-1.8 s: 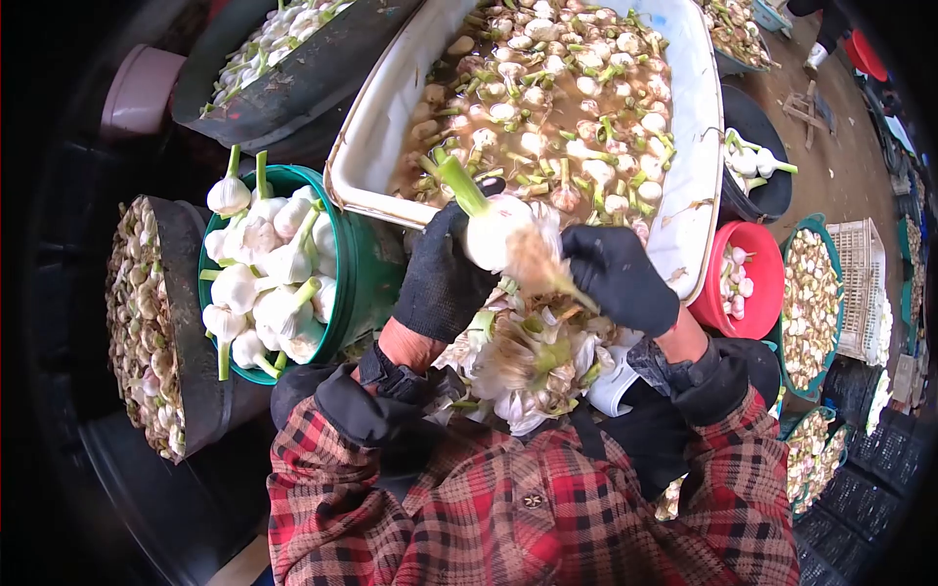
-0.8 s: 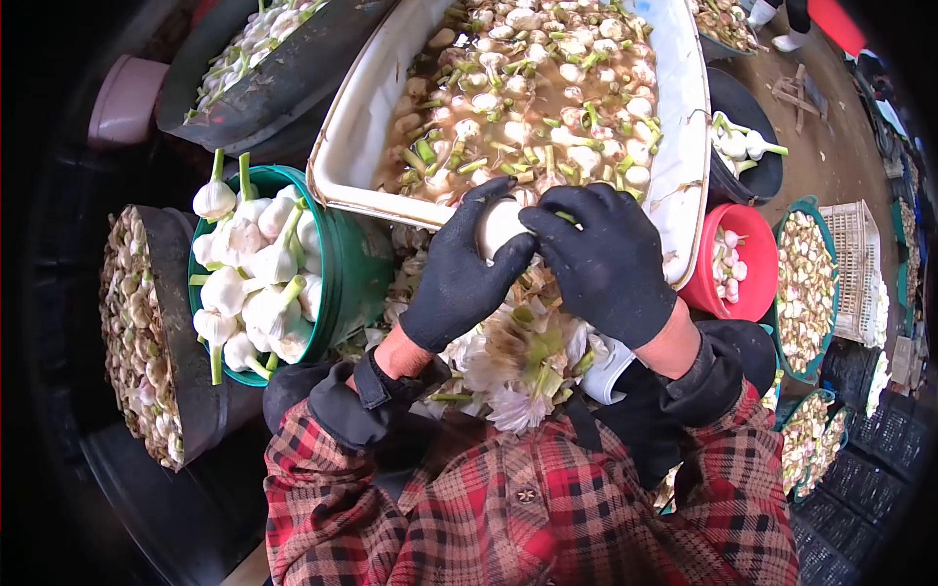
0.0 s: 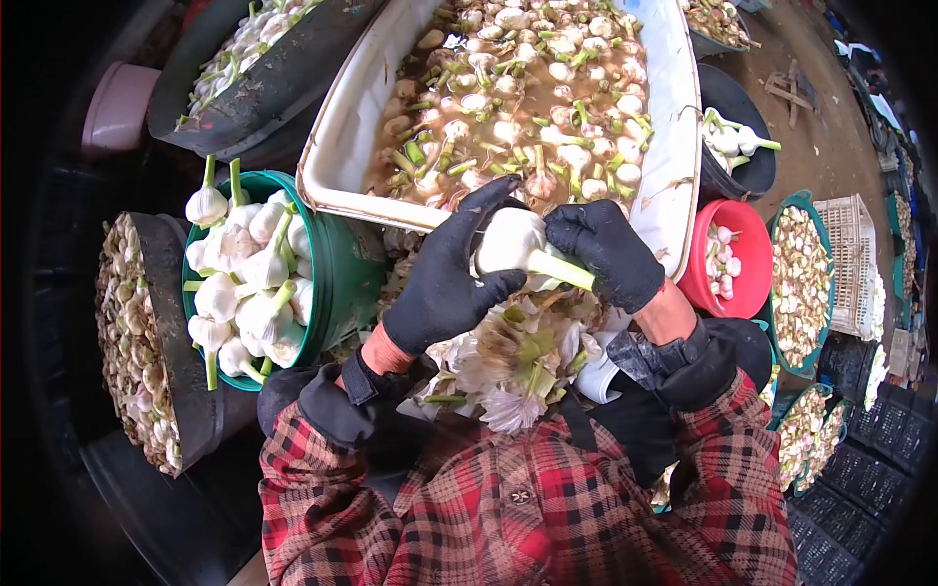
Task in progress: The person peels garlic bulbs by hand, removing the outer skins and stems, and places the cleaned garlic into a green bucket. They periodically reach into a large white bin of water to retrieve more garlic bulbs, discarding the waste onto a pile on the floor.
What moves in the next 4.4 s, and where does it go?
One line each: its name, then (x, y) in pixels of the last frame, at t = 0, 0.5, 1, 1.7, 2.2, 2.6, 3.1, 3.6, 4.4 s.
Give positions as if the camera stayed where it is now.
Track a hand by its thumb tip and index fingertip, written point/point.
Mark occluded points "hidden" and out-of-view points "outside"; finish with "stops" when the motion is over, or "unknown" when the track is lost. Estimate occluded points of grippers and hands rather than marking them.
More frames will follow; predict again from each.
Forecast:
garlic bulb with green stem: (511, 243) (509, 236) (416, 194) (756, 116) hidden hidden hidden hidden hidden
garlic bulb with green stem: (575, 157) (575, 157) (575, 157) (575, 157) (554, 158) (531, 159) (476, 199) (490, 215) (494, 208)
left hand: (533, 285)/(512, 186) (496, 243)/(509, 188) (409, 176)/(422, 169) (549, 296)/(551, 260) (551, 307)/(555, 278) (489, 201)/(521, 200) (496, 215)/(468, 170) (491, 239)/(482, 183) (481, 213)/(486, 165)
right hand: (547, 231)/(546, 241) (549, 220)/(546, 222) (504, 370)/(489, 348) (755, 118)/(768, 106) (566, 182)/(576, 166) (576, 188)/(573, 172) (515, 203)/(514, 172) (523, 222)/(530, 220) (567, 191)/(559, 174)

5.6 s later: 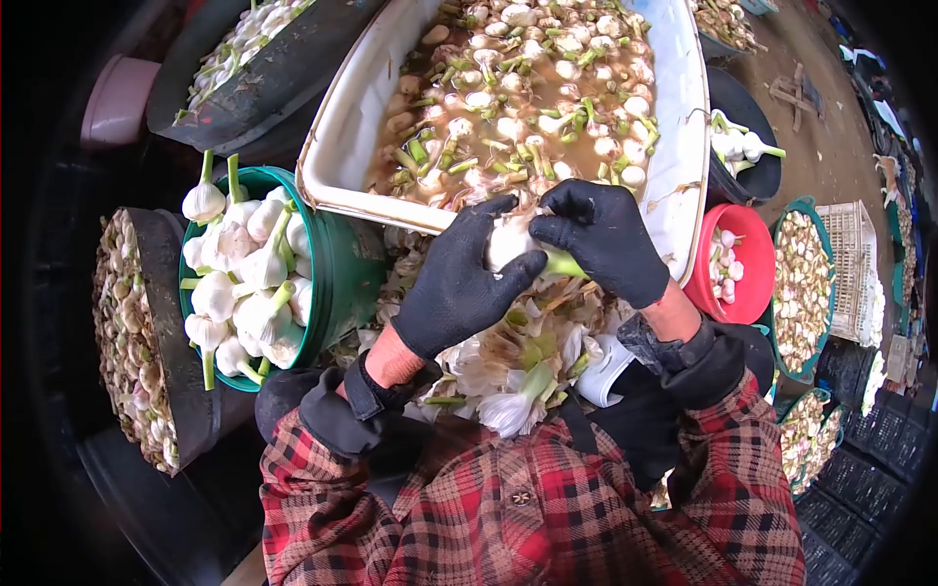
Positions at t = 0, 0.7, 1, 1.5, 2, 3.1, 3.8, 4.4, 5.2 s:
garlic bulb with green stem: (514, 246) (487, 224) (485, 227) (606, 206) hidden hidden hidden hidden hidden
garlic bulb with green stem: hidden hidden hidden hidden hidden (392, 135) (418, 150) (456, 173) (473, 196)
left hand: (532, 267)/(512, 200) (486, 239)/(491, 202) (489, 237)/(481, 197) (537, 261)/(545, 230) (573, 353)/(576, 325) (549, 290)/(553, 261) (528, 256)/(532, 233) (473, 182)/(459, 166) (492, 211)/(458, 174)
right hand: (534, 226)/(537, 215) (538, 232)/(552, 227) (503, 345)/(501, 329) (625, 210)/(632, 186) (601, 149)/(595, 121) (420, 153)/(411, 126) (423, 156)/(394, 148) (477, 157)/(476, 142) (518, 201)/(519, 194)

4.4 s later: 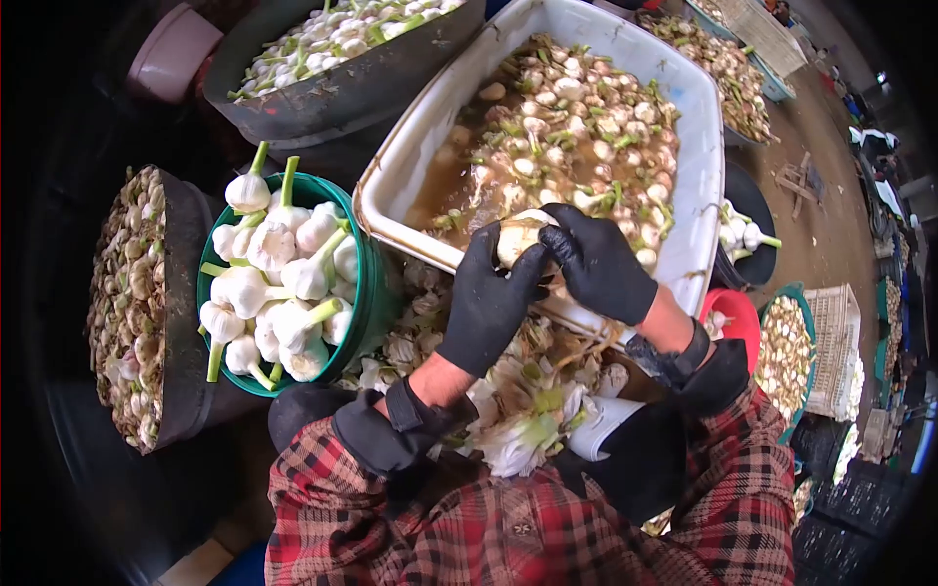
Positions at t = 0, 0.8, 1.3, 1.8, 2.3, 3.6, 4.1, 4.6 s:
garlic bulb with green stem: (525, 239) (536, 261) (543, 267) (554, 274) (555, 308) (549, 301) (540, 278) (559, 277)
left hand: (540, 251)/(525, 232) (548, 277)/(524, 239) (551, 286)/(541, 240) (544, 271)/(552, 237) (573, 337)/(561, 288) (555, 321)/(556, 259) (534, 293)/(545, 237) (557, 312)/(571, 273)
right hand: (546, 229)/(544, 216) (573, 273)/(575, 268) (612, 259)/(611, 263) (589, 284)/(590, 262) (585, 296)/(590, 293) (585, 280)/(579, 283) (589, 285)/(573, 279) (577, 298)/(572, 297)

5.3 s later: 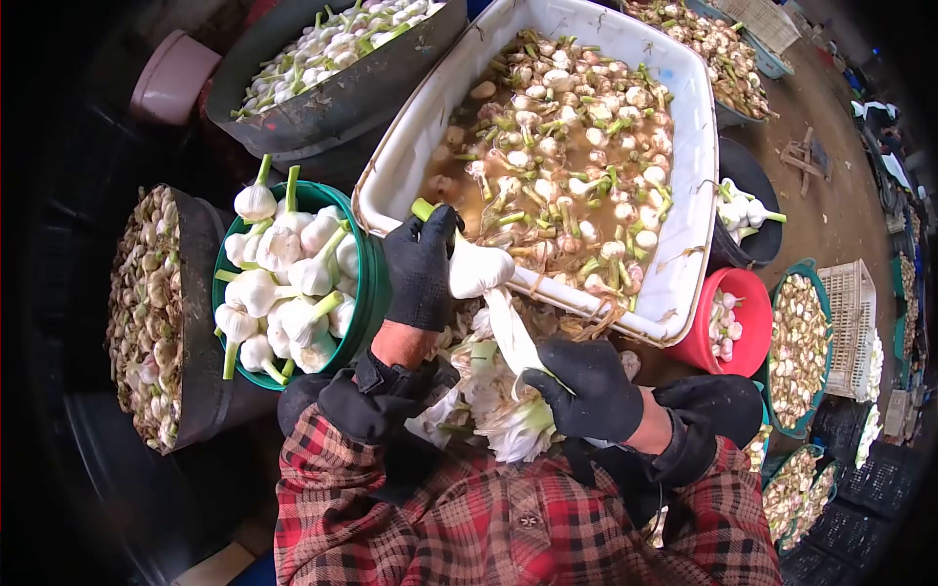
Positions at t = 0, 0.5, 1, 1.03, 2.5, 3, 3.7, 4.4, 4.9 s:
garlic bulb with green stem: (476, 268) (512, 253) (755, 216) (761, 208) hidden hidden hidden hidden hidden
large garlic bulb with green stem: hidden hidden hidden hidden (489, 231) (500, 250) (505, 254) (520, 270) (511, 260)
left hand: (455, 219)/(455, 230) (470, 214)/(472, 224) (582, 366)/(589, 345) (581, 373)/(588, 357) (504, 243)/(479, 211) (516, 266)/(489, 229) (516, 268)/(496, 231) (522, 291)/(514, 243) (522, 278)/(509, 234)
right hand: (530, 380)/(529, 363) (578, 391)/(580, 328) (739, 239)/(760, 192) (754, 229)/(774, 182) (530, 237)/(532, 216) (540, 247)/(542, 243) (541, 257)/(541, 241) (583, 248)/(589, 247) (550, 262)/(551, 249)

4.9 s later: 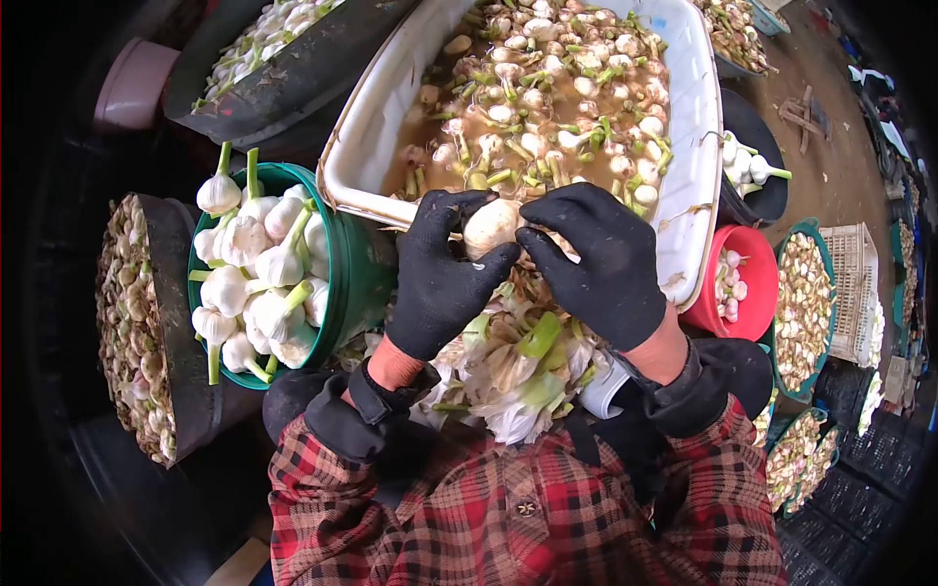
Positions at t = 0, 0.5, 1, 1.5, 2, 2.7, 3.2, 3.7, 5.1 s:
large garlic bulb with green stem: (494, 230) (502, 243) (521, 252) (507, 256) (514, 274) (524, 260) (527, 262) (317, 54) hidden
left hand: (509, 249)/(491, 199) (508, 261)/(497, 214) (522, 275)/(526, 214) (535, 282)/(510, 189) (529, 310)/(506, 186) (532, 286)/(519, 222) (511, 281)/(536, 221) (363, 73)/(350, 60) (519, 248)/(516, 237)
right hand: (541, 231)/(541, 215) (538, 247)/(547, 244) (600, 208)/(587, 185) (545, 260)/(544, 243) (536, 257)/(535, 237) (558, 222)/(558, 222) (585, 209)/(578, 205) (530, 381)/(520, 367) (576, 164)/(582, 149)

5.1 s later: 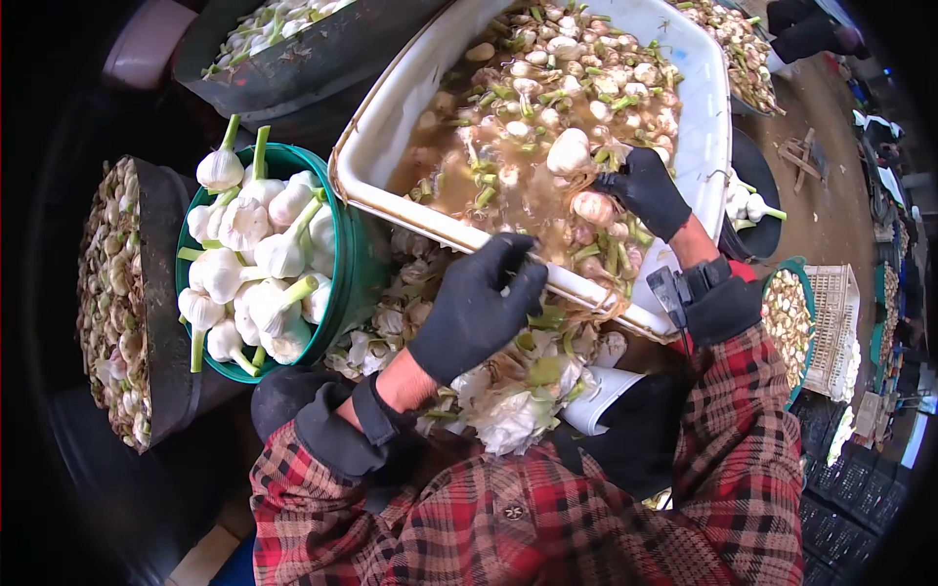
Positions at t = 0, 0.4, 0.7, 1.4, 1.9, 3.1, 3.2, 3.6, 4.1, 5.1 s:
pinkish garlic bulb with loose skin: (569, 152) (556, 223) (561, 228) (508, 186) (533, 233) (551, 259) (551, 262) (556, 280) (559, 281) (565, 271)
small reddish garlic bulb: (592, 208) (585, 270) (586, 270) hidden hidden hidden hidden hidden hidden hidden
left hand: (543, 268)/(536, 256) (543, 230)/(549, 216) (556, 235)/(551, 215) (513, 210)/(482, 164) (541, 253)/(508, 206) (549, 268)/(549, 218) (549, 272)/(550, 225) (568, 286)/(564, 267) (565, 314)/(557, 244) (542, 293)/(550, 231)
right hand: (594, 188)/(600, 174) (588, 245)/(593, 218) (595, 236)/(595, 215) (572, 383)/(542, 341) (577, 259)/(582, 239) (596, 277)/(598, 253) (592, 282)/(595, 260) (590, 291)/(599, 275) (586, 274)/(587, 258) (596, 248)/(588, 250)

